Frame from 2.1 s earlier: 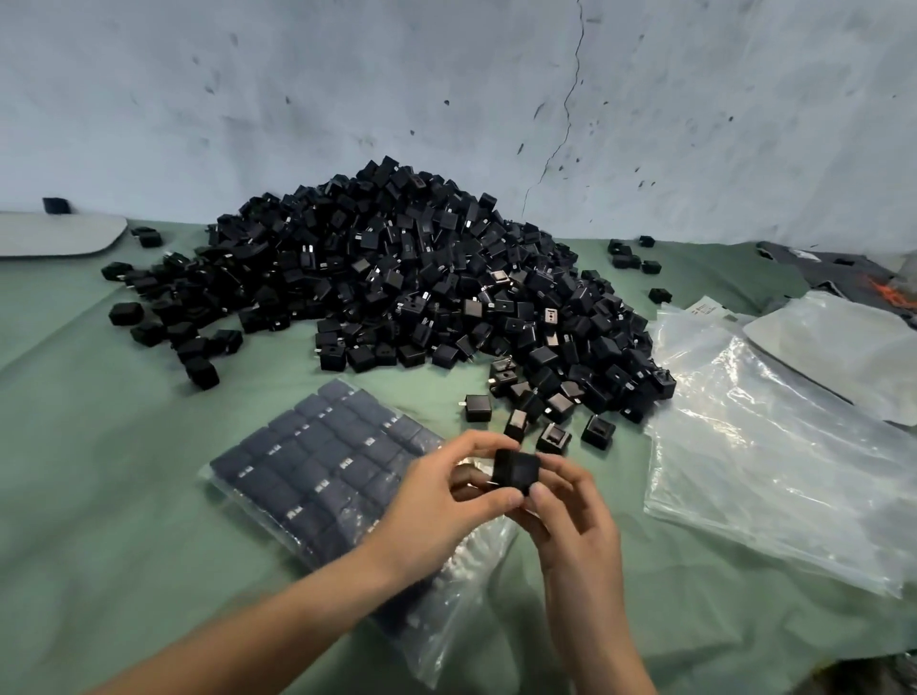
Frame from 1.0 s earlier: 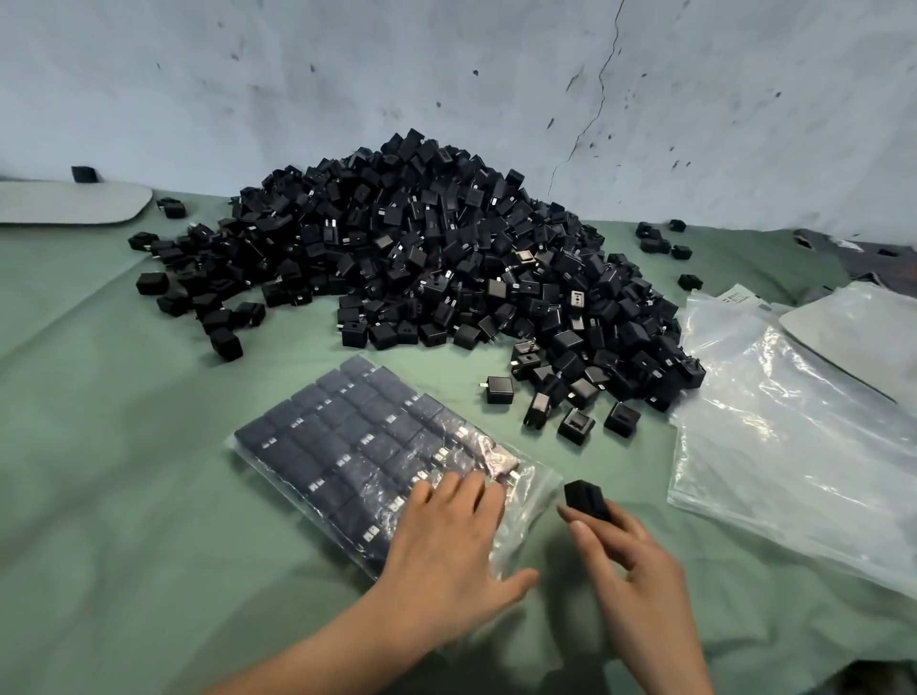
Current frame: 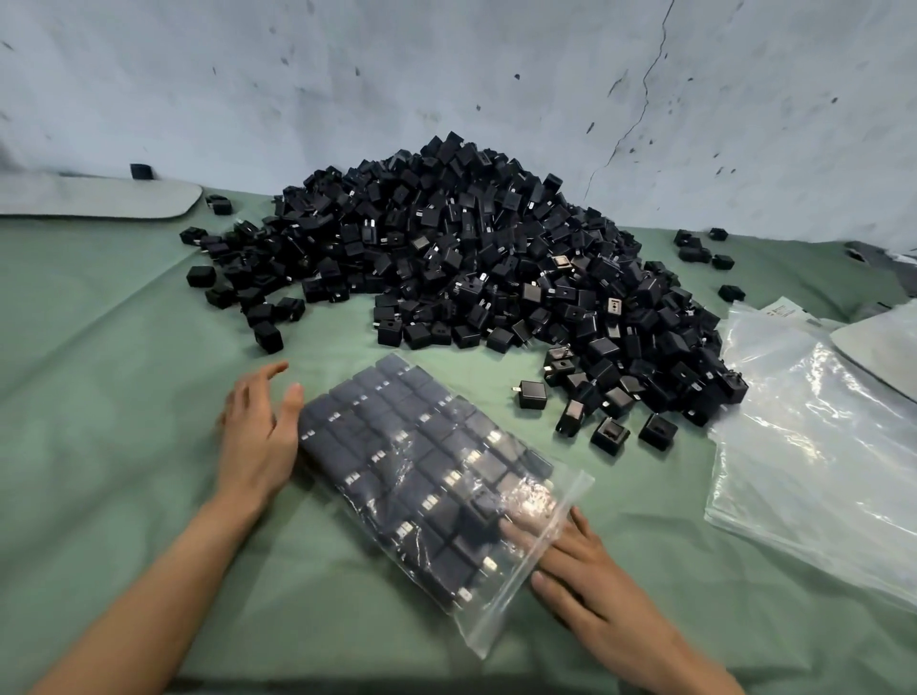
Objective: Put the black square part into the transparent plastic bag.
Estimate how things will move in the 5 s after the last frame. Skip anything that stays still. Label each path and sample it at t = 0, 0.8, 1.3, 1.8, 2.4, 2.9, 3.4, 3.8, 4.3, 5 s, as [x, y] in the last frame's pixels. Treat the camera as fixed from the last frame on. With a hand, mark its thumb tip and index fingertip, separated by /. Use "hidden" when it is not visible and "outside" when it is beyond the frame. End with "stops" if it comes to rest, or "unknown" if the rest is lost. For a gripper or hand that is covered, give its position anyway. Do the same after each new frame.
black square charger: [570, 418] [570, 418] [570, 418] [570, 418] [570, 418] [570, 418] [570, 418] [570, 418] [570, 418] [597, 445]
left hand: [295, 389]/[287, 374] [286, 420]/[317, 385] [291, 433]/[323, 389] [294, 439]/[323, 386] [296, 434]/[321, 381] [299, 424]/[326, 370] [313, 406]/[331, 373] [313, 406]/[342, 386] [299, 393]/[332, 379] [284, 390]/[323, 386]

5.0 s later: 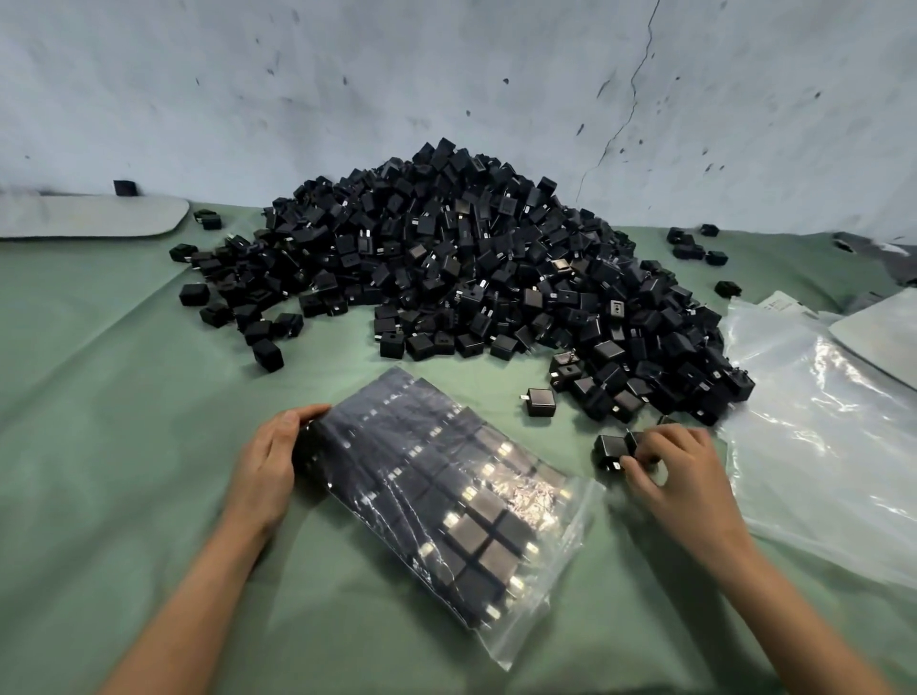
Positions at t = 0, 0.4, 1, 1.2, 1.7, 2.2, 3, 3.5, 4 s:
black square charger: [610, 451] [621, 439] [600, 464] [599, 464] [630, 490] [520, 521] [434, 461] hidden hidden
left hand: [290, 412]/[329, 405] [289, 414]/[330, 407] [292, 413]/[331, 407] [295, 414]/[331, 408] [294, 414]/[332, 408] [294, 414]/[332, 409] [293, 414]/[332, 410] [325, 429]/[337, 405] [326, 428]/[338, 405]
right hand: [626, 471]/[639, 474] [610, 470]/[605, 451] [616, 503]/[599, 487] [601, 497]/[584, 480] [640, 518]/[620, 510] [542, 585]/[513, 539] [456, 541]/[427, 480] [409, 499]/[391, 439] [423, 497]/[409, 440]

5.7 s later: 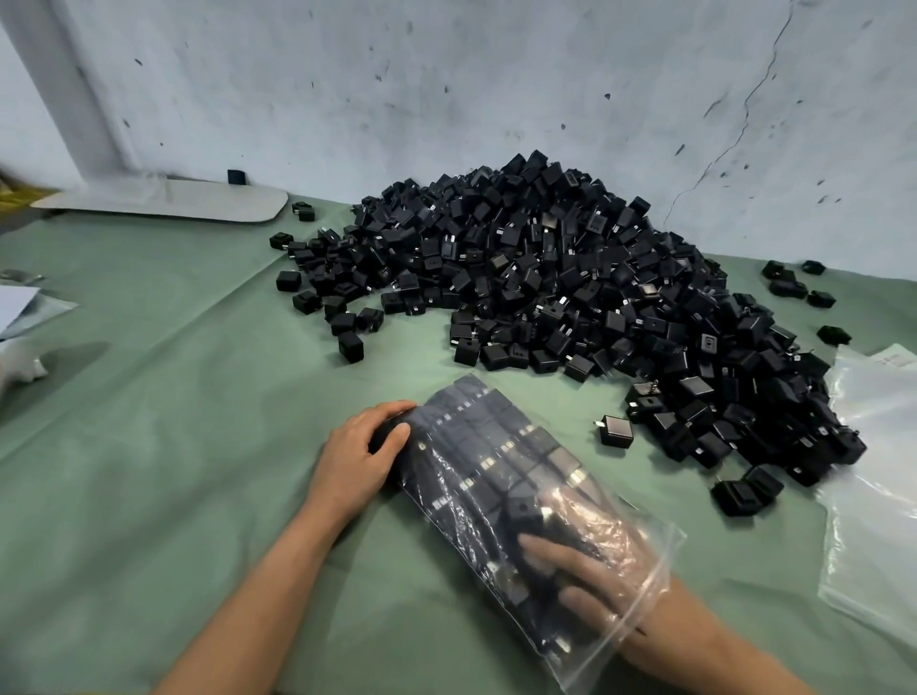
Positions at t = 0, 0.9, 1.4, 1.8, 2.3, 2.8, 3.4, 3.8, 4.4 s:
black square charger: [616, 431] [616, 431] [616, 431] [616, 431] [616, 431] [616, 431] [616, 431] [615, 432] [714, 543]
right hand: [577, 537]/[546, 480] [484, 521]/[477, 460] [445, 474]/[447, 414] [434, 464]/[439, 412] [444, 460]/[438, 421] [436, 463]/[419, 426] [632, 593]/[599, 558] [619, 432]/[600, 401] [699, 549]/[715, 518]

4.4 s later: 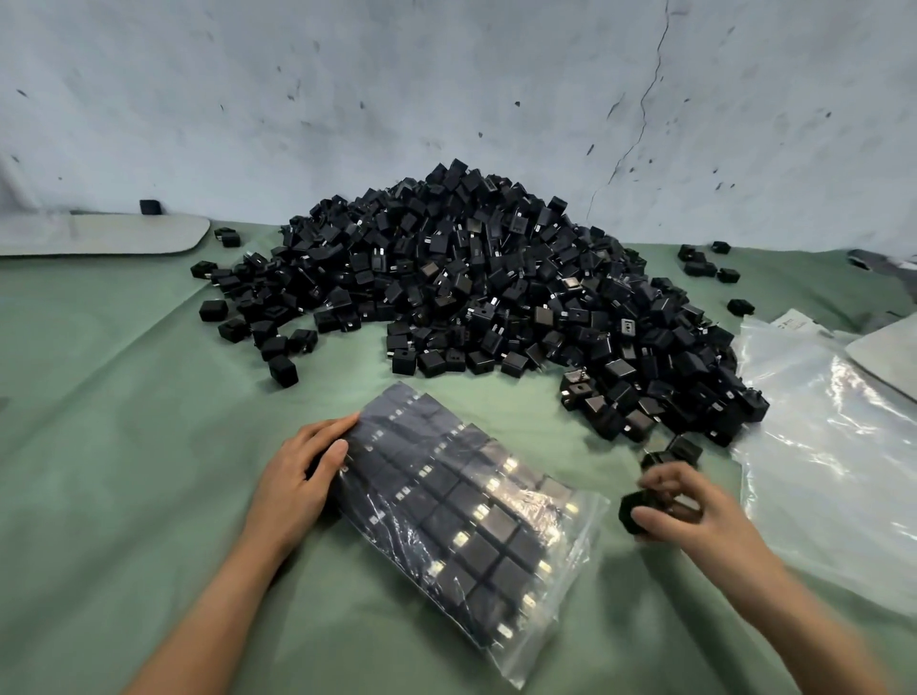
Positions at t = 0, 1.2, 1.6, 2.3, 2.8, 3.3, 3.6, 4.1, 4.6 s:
black square charger: [658, 463] [658, 463] [658, 463] [658, 463] [658, 463] [659, 468] [651, 476] [654, 502] [631, 502]
left hand: [341, 441]/[359, 416] [337, 435]/[360, 413] [345, 442]/[346, 405] [347, 444]/[328, 397] [346, 445]/[334, 400] [343, 446]/[334, 407] [341, 446]/[336, 409] [341, 446]/[340, 418] [341, 446]/[340, 420]
right hand: [628, 520]/[637, 489] [498, 555]/[475, 502] [436, 512]/[429, 449] [370, 465]/[388, 409] [444, 516]/[431, 460] [690, 505]/[654, 465] [652, 478]/[629, 453] [674, 514]/[667, 535] [643, 534]/[615, 507]

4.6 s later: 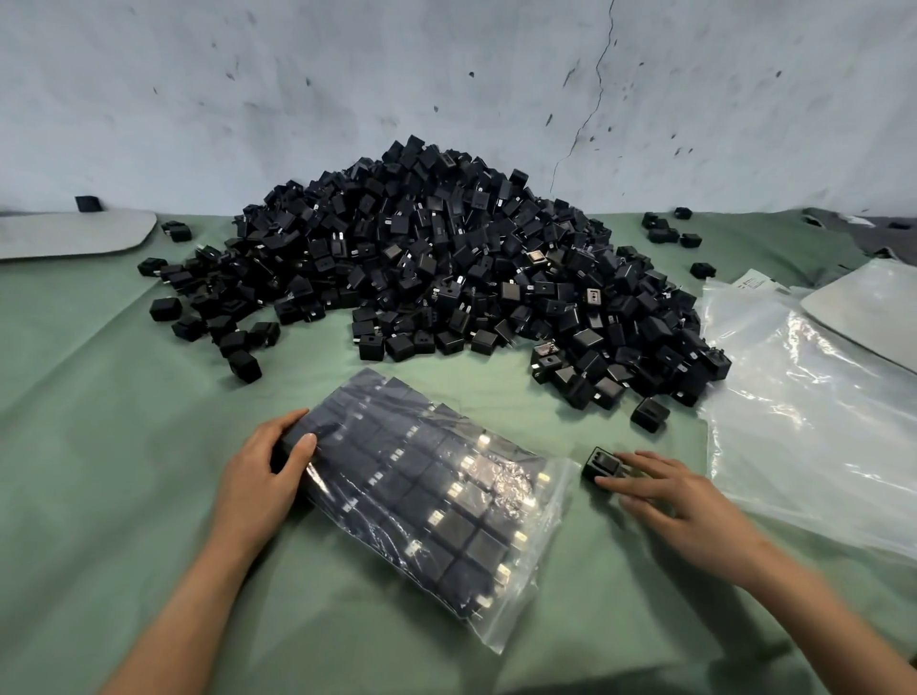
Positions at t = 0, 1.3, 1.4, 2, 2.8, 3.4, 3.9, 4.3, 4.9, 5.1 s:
black square charger: [603, 467] [555, 536] [559, 530] [478, 522] hidden hidden hidden hidden hidden hidden
left hand: [309, 438]/[306, 412] [309, 438]/[308, 415] [308, 438]/[309, 415] [310, 437]/[310, 416] [311, 437]/[311, 416] [313, 436]/[314, 415] [312, 426]/[310, 409] [365, 385]/[362, 358] [364, 386]/[351, 356] [365, 383]/[346, 360]
right hand: [615, 497]/[587, 473] [560, 562]/[536, 551] [565, 554]/[537, 536] [515, 561]/[483, 515] [429, 478]/[420, 428] [368, 442]/[389, 391] [360, 433]/[383, 384] [366, 429]/[379, 384] stops

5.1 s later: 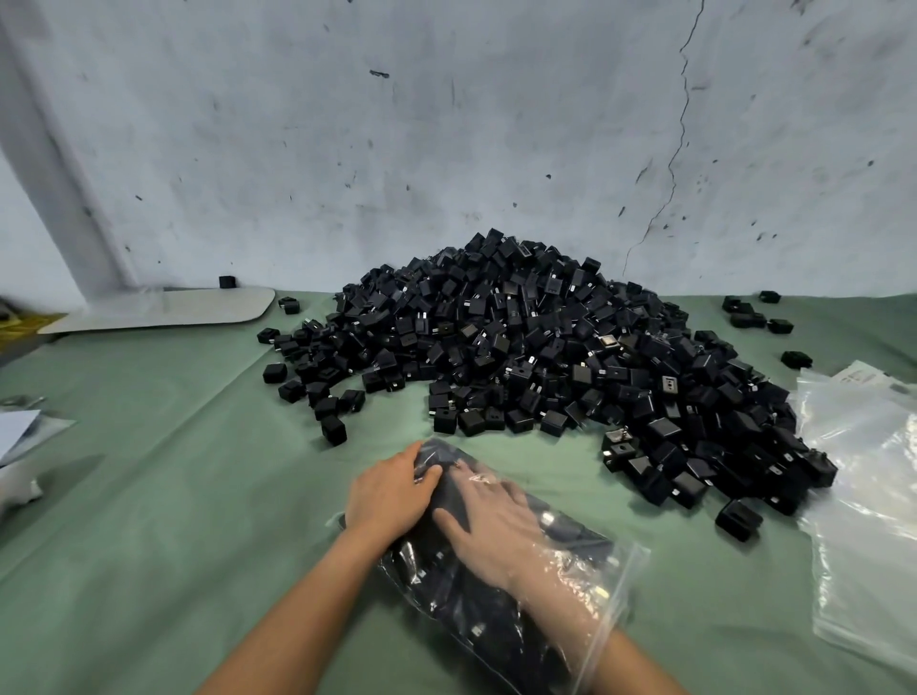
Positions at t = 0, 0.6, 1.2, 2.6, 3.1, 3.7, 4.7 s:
black square charger: [652, 487] [652, 487] [652, 487] [652, 487] [652, 487] [662, 486] [577, 544]
left hand: [438, 456]/[422, 431] [444, 460]/[424, 455] [444, 462]/[428, 450] [455, 456]/[452, 420] [495, 503]/[496, 453] [537, 503]/[536, 441] [573, 511]/[592, 528]
right hand: [432, 507]/[449, 460] [433, 509]/[446, 460] [427, 514]/[445, 462] [446, 531]/[442, 486] [685, 576]/[677, 594] [647, 504]/[653, 472] [595, 593]/[563, 567]

